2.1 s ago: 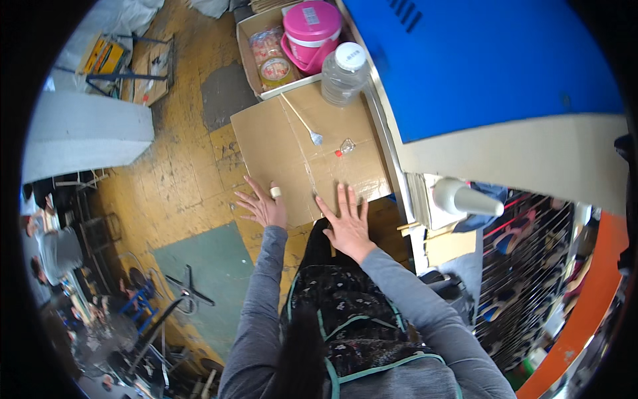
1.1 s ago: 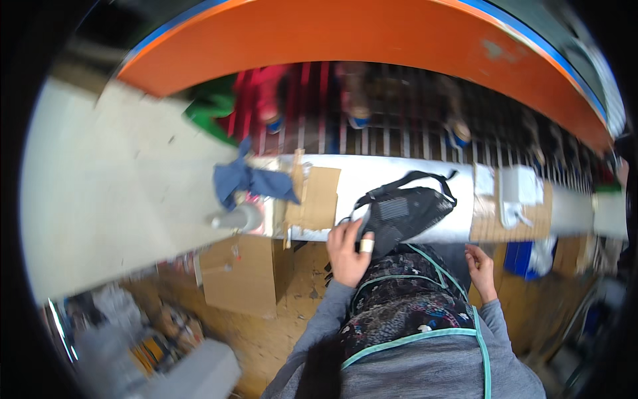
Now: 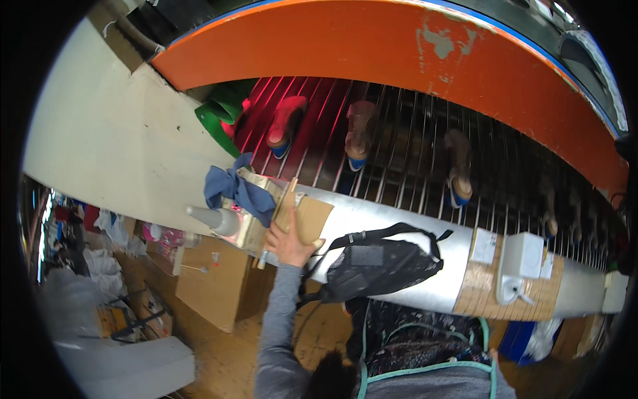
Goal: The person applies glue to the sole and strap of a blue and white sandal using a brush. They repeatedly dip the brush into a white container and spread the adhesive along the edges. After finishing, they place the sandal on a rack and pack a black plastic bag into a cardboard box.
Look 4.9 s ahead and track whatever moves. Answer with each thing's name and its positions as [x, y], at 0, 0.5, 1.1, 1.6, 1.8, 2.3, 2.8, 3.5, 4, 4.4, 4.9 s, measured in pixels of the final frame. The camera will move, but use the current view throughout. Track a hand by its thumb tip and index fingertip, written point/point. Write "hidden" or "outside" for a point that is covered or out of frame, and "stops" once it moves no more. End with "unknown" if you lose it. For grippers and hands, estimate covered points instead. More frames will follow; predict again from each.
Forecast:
black mesh bag: [379, 266] [379, 266] [379, 266] [379, 266] [379, 266] [379, 266] [394, 261] [393, 252] stops
left hand: [321, 243]/[290, 207] [315, 230]/[287, 199] [299, 220]/[280, 198] [298, 163]/[286, 149] [290, 163]/[284, 158] [360, 224]/[356, 191] [388, 256]/[362, 227] [472, 323]/[474, 281] outside outside [432, 342]/[469, 343]
right hand: [445, 339]/[451, 330] [465, 332]/[470, 321] [482, 344]/[485, 336] [468, 332]/[472, 323] [466, 334]/[470, 325] [483, 334]/[489, 324] [478, 331]/[482, 321] [487, 329]/[489, 325] [456, 263]/[457, 257] [455, 262]/[452, 257] [452, 259]/[453, 256]

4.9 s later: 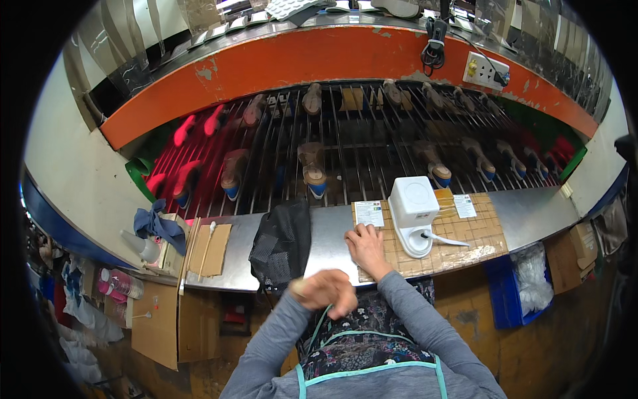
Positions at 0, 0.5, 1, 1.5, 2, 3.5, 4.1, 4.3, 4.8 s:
white-handled glue brush: [445, 240] [445, 240] [445, 240] [445, 240] [445, 240] [445, 240] [445, 240] [441, 238] [452, 180]
left hand: [300, 286]/[350, 280] [346, 297]/[338, 300] [361, 288]/[349, 272] [309, 276]/[293, 269] [294, 319]/[291, 319] [284, 351]/[280, 351] [337, 298]/[339, 296] [340, 284]/[347, 281] [342, 224]/[339, 218]
right hand: [349, 242]/[348, 238] [354, 242]/[353, 243] [342, 263]/[343, 240] [378, 271]/[377, 263] [420, 301]/[418, 299] [422, 365]/[423, 369] [448, 243]/[454, 226] [451, 243]/[452, 239] [436, 199]/[449, 198]

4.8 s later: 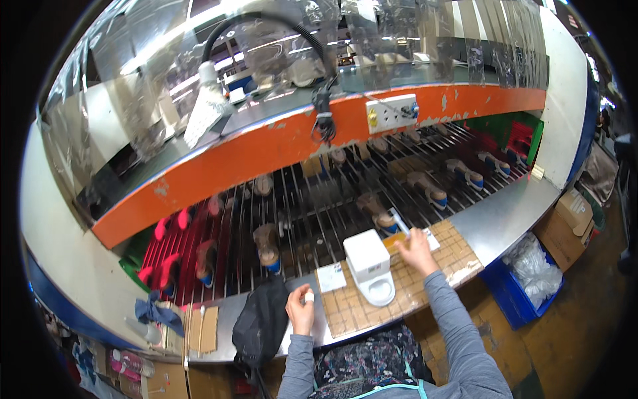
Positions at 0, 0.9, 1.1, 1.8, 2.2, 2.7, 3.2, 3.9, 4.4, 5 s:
white-handled glue brush: [401, 223] [429, 240] [432, 245] [459, 243] [444, 243] [421, 220] [375, 179] hidden hidden hidden
left hand: [310, 291]/[306, 286] [333, 278]/[324, 270] [336, 276]/[326, 270] [278, 314]/[253, 297] [266, 310]/[242, 298] [261, 287]/[247, 280] [319, 285]/[338, 278] [323, 285]/[342, 279] [327, 283]/[344, 275] [321, 280]/[334, 271]
right hand: [396, 244]/[408, 238] [428, 260]/[438, 248] [435, 254]/[442, 247] [458, 253]/[460, 261] [448, 253]/[448, 260] [439, 233]/[435, 246] [376, 190]/[380, 192] [365, 203]/[364, 191] [363, 204]/[366, 200] [379, 211]/[392, 200]

